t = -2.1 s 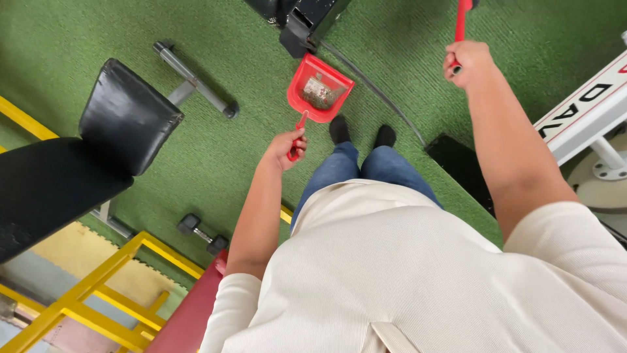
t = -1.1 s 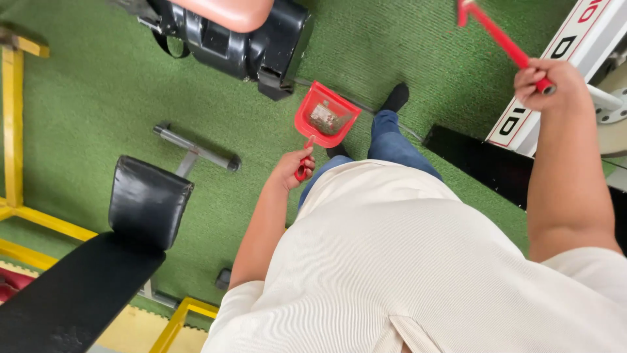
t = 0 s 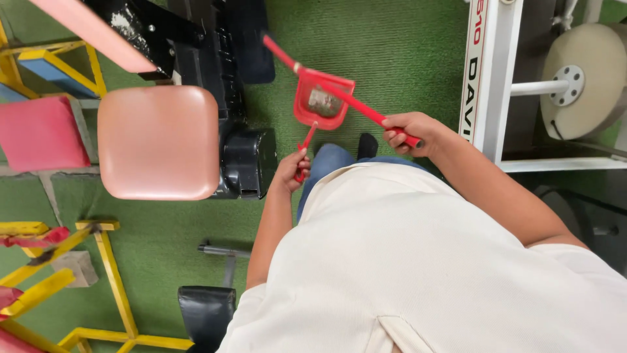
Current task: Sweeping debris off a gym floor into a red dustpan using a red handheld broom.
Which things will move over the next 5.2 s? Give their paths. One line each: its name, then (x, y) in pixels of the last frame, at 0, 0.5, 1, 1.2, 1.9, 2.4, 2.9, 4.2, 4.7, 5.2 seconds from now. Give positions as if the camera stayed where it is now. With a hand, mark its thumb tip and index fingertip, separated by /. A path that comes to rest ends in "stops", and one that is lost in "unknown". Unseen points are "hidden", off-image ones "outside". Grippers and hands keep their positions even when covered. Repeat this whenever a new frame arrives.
red long-handled dustpan: (323, 101) (306, 37) (292, 20) (289, 19) outside outside outside outside outside outside
red broom: (343, 97) (422, 7) (352, 16) (326, 35) outside outside outside outside outside outside
left hand: (303, 149)/(303, 156) (286, 85)/(284, 92) (276, 60)/(275, 68) (275, 54)/(275, 62) (274, 39)/(281, 52) (288, 4)/(291, 14) outside outside outside outside
right hand: (383, 120)/(390, 128) (435, 35)/(436, 42) (346, 50)/(346, 50) (339, 68)/(342, 60) outside outside outside outside outside outside

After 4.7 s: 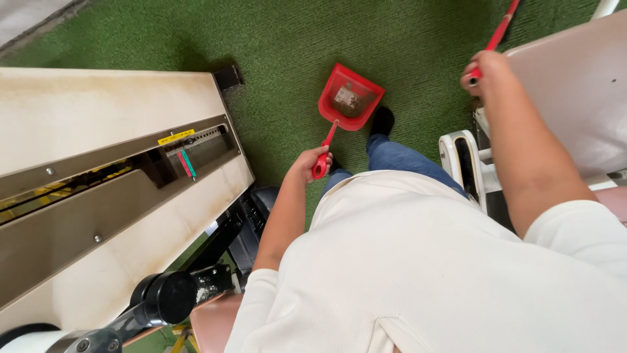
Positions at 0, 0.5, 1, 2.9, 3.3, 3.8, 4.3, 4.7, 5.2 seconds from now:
red long-handled dustpan: (350, 98) (352, 91) (293, 33) outside outside outside outside outside outside
red broom: (497, 37) (386, 98) (449, 42) outside outside outside outside outside outside
left hand: (327, 146)/(328, 153) (331, 125)/(332, 132) (282, 83)/(285, 88) outside outside outside outside outside outside
right hand: (472, 60)/(477, 60) (414, 110)/(413, 108) (464, 65)/(468, 70) outside outside outside outside outside (235, 24)/(261, 33)

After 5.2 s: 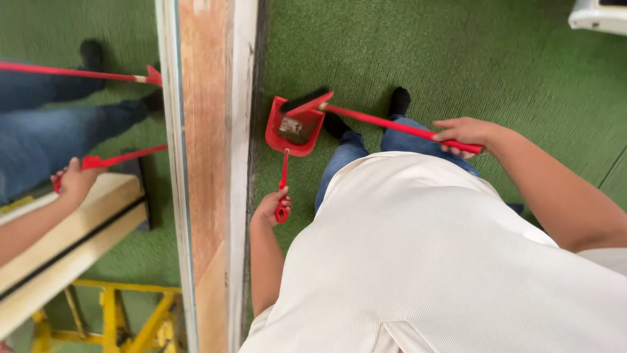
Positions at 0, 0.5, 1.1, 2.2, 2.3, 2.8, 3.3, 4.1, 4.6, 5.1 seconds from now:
red long-handled dustpan: (294, 127) (377, 69) (475, 61) (601, 73) (603, 70) (626, 45) outside outside outside outside
red broom: (382, 123) (553, 139) (550, 141) (582, 197) (573, 203) (579, 143) outside outside outside outside
left hand: (286, 186)/(285, 192) (319, 142)/(316, 140) (427, 98)/(421, 99) (542, 73)/(538, 72) (552, 66)/(548, 64) (587, 47)/(589, 40) (621, 44)/(621, 39) (608, 117)/(605, 114) (606, 119)/(604, 117) (599, 122)/(593, 123)
right hand: (436, 138)/(435, 122) (541, 180)/(535, 184) (525, 136)/(530, 142) (569, 212)/(567, 213) (568, 217)/(568, 215) (567, 152)/(566, 157) outside unknown

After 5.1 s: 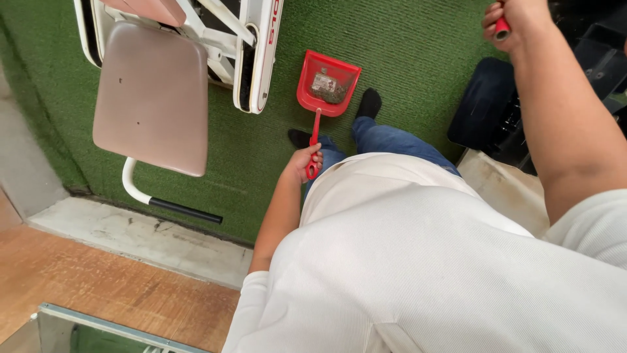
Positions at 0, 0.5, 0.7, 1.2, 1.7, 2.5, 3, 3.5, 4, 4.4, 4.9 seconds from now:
red long-handled dustpan: (327, 85) (329, 88) (331, 88) (369, 43) outside outside outside outside outside outside outside
red broom: (502, 27) (366, 95) (388, 78) (487, 54) (498, 72) outside outside outside outside outside outside
left hand: (319, 142)/(317, 150) (319, 139)/(318, 148) (320, 137)/(317, 145) (332, 111)/(328, 118) (355, 28)/(349, 37) outside outside outside outside outside outside
right hand: outside/(501, 0) (396, 119)/(390, 105) (418, 106)/(412, 89) (478, 67)/(478, 72) (491, 90)/(482, 96) outside outside outside outside outside outside

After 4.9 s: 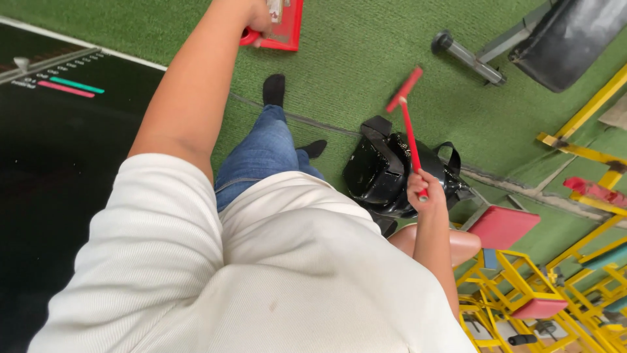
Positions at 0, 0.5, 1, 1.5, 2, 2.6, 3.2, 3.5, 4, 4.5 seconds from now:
red long-handled dustpan: (282, 22) (278, 24) (278, 33) (280, 35) (279, 33) (276, 24) (270, 23) (275, 25) (271, 27) (266, 23)
red broom: (410, 137) (328, 101) (387, 127) (355, 105) (325, 107) (386, 132) (392, 129) (333, 113) (394, 125) (345, 117)
left hand: (263, 40)/(257, 45) (270, 45)/(269, 49) (266, 42)/(263, 48) (269, 40)/(266, 44) (265, 41)/(263, 47) (259, 38)/(253, 46) (254, 40)/(247, 45) (256, 41)/(250, 47) (253, 41)/(246, 46) (246, 41)/(237, 48)
right hand: (417, 168)/(416, 171) (364, 159)/(358, 148) (382, 148)/(385, 153) (379, 175)/(376, 158) (342, 165)/(348, 143) (376, 167)/(380, 163) (386, 185)/(390, 171) (343, 174)/(350, 154) (373, 189)/(388, 170) (346, 197)/(356, 178)

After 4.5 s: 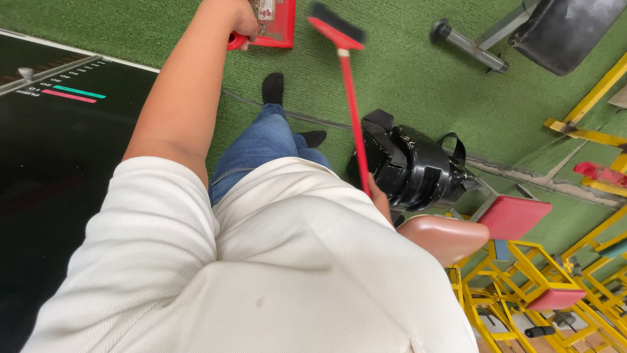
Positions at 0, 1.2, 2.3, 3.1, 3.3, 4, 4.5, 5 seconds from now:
red long-handled dustpan: (272, 20) (271, 21) (269, 12) outside outside outside outside outside
red broom: (354, 110) (343, 111) (337, 108) (478, 141) (452, 102) (568, 8) (424, 29) (480, 37)
left hand: (254, 39)/(245, 46) (254, 39)/(247, 44) (254, 47)/(247, 55) (297, 15)/(286, 18) (315, 2)/(301, 5) outside (344, 5)/(334, 7) outside/(350, 1)
right hand: (358, 190)/(368, 171) (354, 193)/(366, 171) (342, 166)/(348, 147) (483, 151)/(482, 155) (442, 104)/(444, 107) (549, 34)/(550, 25) (407, 85)/(419, 66) (455, 108)/(464, 87)

